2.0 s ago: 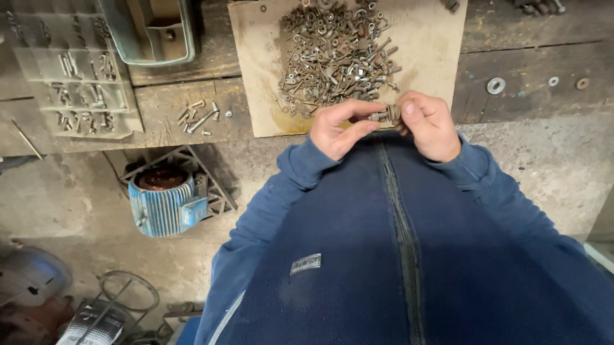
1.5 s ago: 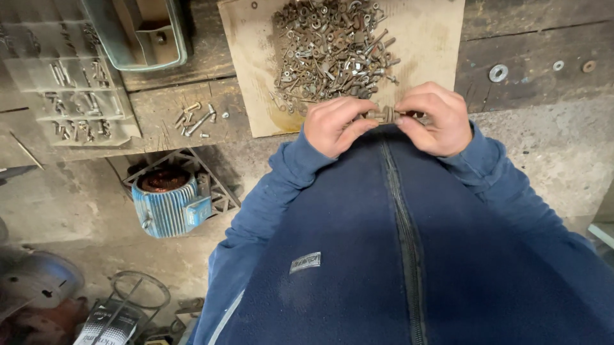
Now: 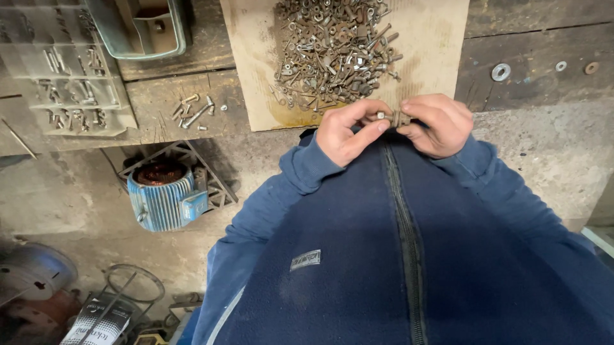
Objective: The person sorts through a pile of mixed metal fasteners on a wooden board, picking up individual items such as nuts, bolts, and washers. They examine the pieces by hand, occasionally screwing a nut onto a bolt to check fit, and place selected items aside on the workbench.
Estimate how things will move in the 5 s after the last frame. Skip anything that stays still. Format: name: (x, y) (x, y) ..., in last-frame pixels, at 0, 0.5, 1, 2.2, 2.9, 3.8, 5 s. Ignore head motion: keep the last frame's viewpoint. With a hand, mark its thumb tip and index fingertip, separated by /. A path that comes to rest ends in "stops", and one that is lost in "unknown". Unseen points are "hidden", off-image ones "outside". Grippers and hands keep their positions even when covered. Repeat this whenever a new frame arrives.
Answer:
short rusty bolt: (404, 118) (401, 125) (396, 128) (399, 129) (402, 130) (405, 130) (422, 139)
rusty flat washer: (399, 119) (403, 124) (397, 127) (400, 128) (402, 130) (406, 129) (419, 138)
rusty flat washer: (396, 119) (400, 125) (393, 127) (397, 129) (400, 131) (403, 130) (417, 137)
small dark washer: (393, 119) (398, 125) (391, 127) (394, 129) (397, 131) hidden (414, 136)
steel hex nut: (381, 115) (388, 124) (384, 127) (387, 131) (388, 133) (394, 131) (406, 130)
left hand: (385, 126)/(389, 114) (387, 128)/(395, 114) (382, 135)/(390, 121) (385, 138)/(392, 125) (386, 140)/(392, 125) (395, 140)/(398, 124) (410, 111)/(390, 146)
right hand: (399, 128)/(402, 106) (411, 112)/(408, 145) (409, 117)/(398, 145) (413, 114)/(402, 148) (413, 117)/(407, 143) (420, 111)/(407, 144) (421, 152)/(420, 136)

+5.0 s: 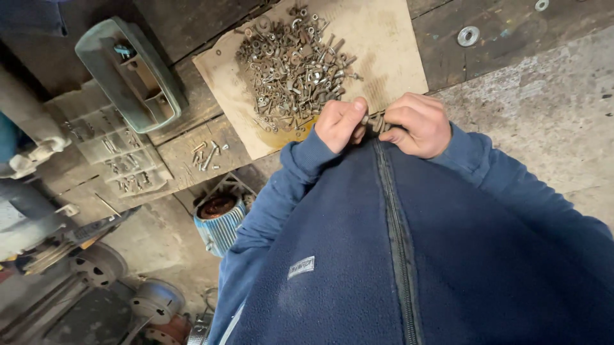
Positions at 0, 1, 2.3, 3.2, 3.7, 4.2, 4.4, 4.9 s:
short rusty bolt: (383, 125) (374, 120) hidden (441, 118) (368, 136) (336, 134) (323, 133) (289, 131)
rusty flat washer: (380, 124) (371, 119) (386, 121) (440, 118) (362, 141) (310, 143) (305, 136) (274, 135)
rusty flat washer: (377, 124) (369, 119) hidden (436, 118) (359, 142) hidden hidden hidden
small dark washer: (374, 124) (366, 119) hidden (431, 119) (356, 143) hidden hidden hidden
left hand: (360, 102)/(357, 138) (353, 111)/(356, 126) (355, 93)/(366, 100) (413, 123)/(405, 98) (360, 155)/(357, 135) (316, 156)/(317, 133) (309, 146)/(312, 127) (278, 143)/(278, 118)
right hand: (382, 137)/(385, 121) (373, 132)/(372, 116) (386, 132)/(390, 114) (441, 128)/(441, 118) (374, 145)/(375, 136) (314, 152)/(323, 150) (303, 140)/(320, 140) (277, 140)/(271, 127)

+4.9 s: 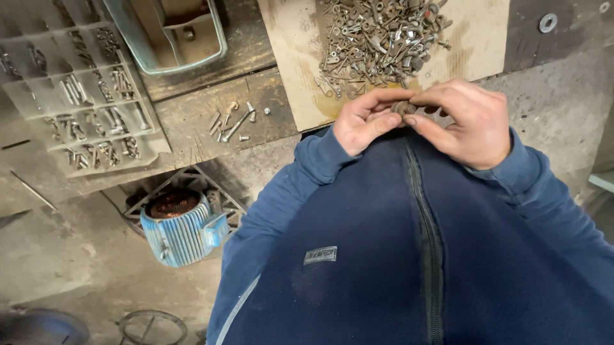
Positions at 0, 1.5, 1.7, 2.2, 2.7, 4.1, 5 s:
short rusty bolt: (413, 108) hidden hidden (503, 66) stops
rusty flat washer: (404, 108) (457, 66) (505, 79) (594, 83) outside outside outside
rusty flat washer: hidden hidden hidden (609, 82) outside outside outside
left hand: (397, 121)/(407, 90) (447, 75)/(454, 65) (489, 83)/(493, 73) (557, 92)/(555, 79) (581, 93)/(584, 77) (579, 95)/(580, 86) (583, 90)/(571, 87)
right hand: (412, 115)/(418, 96) (512, 91)/(521, 81) (490, 83)/(492, 74) (593, 99)/(603, 74) outside outside outside

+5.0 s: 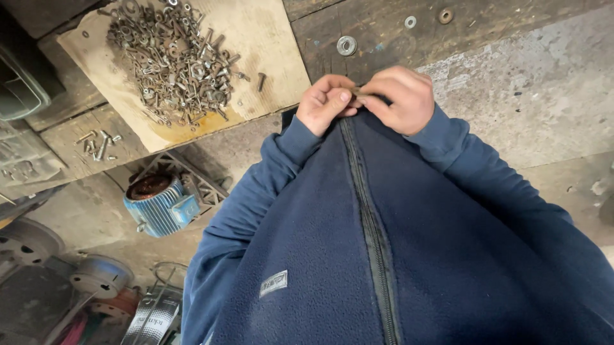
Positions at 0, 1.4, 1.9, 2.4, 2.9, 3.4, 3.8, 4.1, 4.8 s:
rusty flat washer: (356, 92) (357, 90) (365, 87) (440, 19) (435, 2) stops
small dark washer: hidden (343, 91) hidden hidden hidden (351, 88) (375, 56) (361, 14) (361, 14)
left hand: (346, 93)/(350, 85) (351, 94)/(349, 83) (348, 96)/(350, 86) (351, 101)/(353, 92) (348, 98)/(352, 90) (315, 75)/(344, 60) (341, 92)/(351, 80) (346, 96)/(355, 88) (299, 108)/(305, 100)
right hand: (363, 96)/(364, 89) (360, 95)/(358, 77) (366, 86)/(371, 72) (434, 29)/(446, 10) (432, 35)/(447, 8) (347, 96)/(347, 76) (366, 65)/(372, 44) (371, 42)/(379, 16) (297, 86)/(293, 80)

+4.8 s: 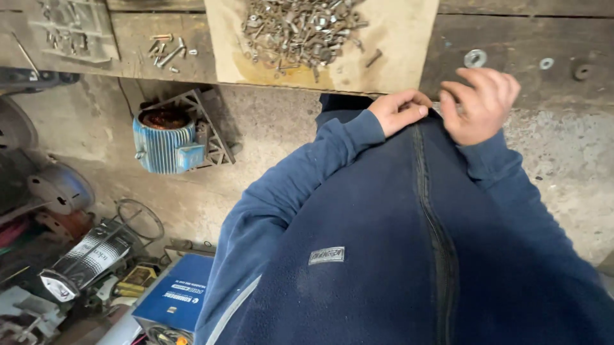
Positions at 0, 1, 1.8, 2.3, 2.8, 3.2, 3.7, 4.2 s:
brass-coloured bolt: hidden hidden hidden hidden (134, 40) (115, 21) stops
left hand: (421, 113)/(426, 108) (306, 104)/(314, 96) (313, 103)/(309, 69) (222, 72)/(223, 66) (182, 61)/(168, 46) (280, 83)/(280, 55) (287, 94)/(282, 87) (291, 85)/(300, 79)
right hand: (444, 92)/(445, 84) (455, 23)/(457, 23) (360, 69)/(345, 76) (324, 78)/(331, 83) (378, 23)/(375, 7) (343, 39)/(350, 31) (324, 51)/(324, 39) (331, 42)/(329, 35)

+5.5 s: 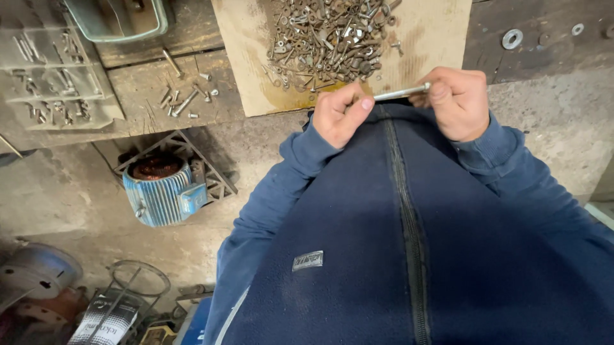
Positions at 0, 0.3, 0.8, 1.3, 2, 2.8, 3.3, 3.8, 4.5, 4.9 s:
long silver bolt: (395, 94) (377, 105) (378, 96) (373, 93) (373, 94) (378, 90) (373, 88) (355, 71) (360, 89) (365, 66)
small silver nut: (427, 87) (420, 89) (410, 92) (402, 88) (402, 89) (408, 79) (413, 65) hidden hidden hidden
left hand: (368, 103)/(363, 114) (368, 116)/(354, 123) (347, 94)/(345, 116) (342, 94)/(339, 114) (346, 93)/(345, 115) (347, 93)/(349, 117) (344, 92)/(346, 115) (350, 101)/(352, 102) (348, 95)/(352, 81) (287, 75)/(318, 41)
right hand: (425, 85)/(414, 93) (415, 79)/(411, 106) (402, 100)/(404, 74) (399, 93)/(399, 78) (402, 83)/(402, 81) (406, 95)/(405, 61) (409, 75)/(409, 62) (415, 17)/(421, 3) (386, 92)/(382, 90) (377, 91)/(371, 87)

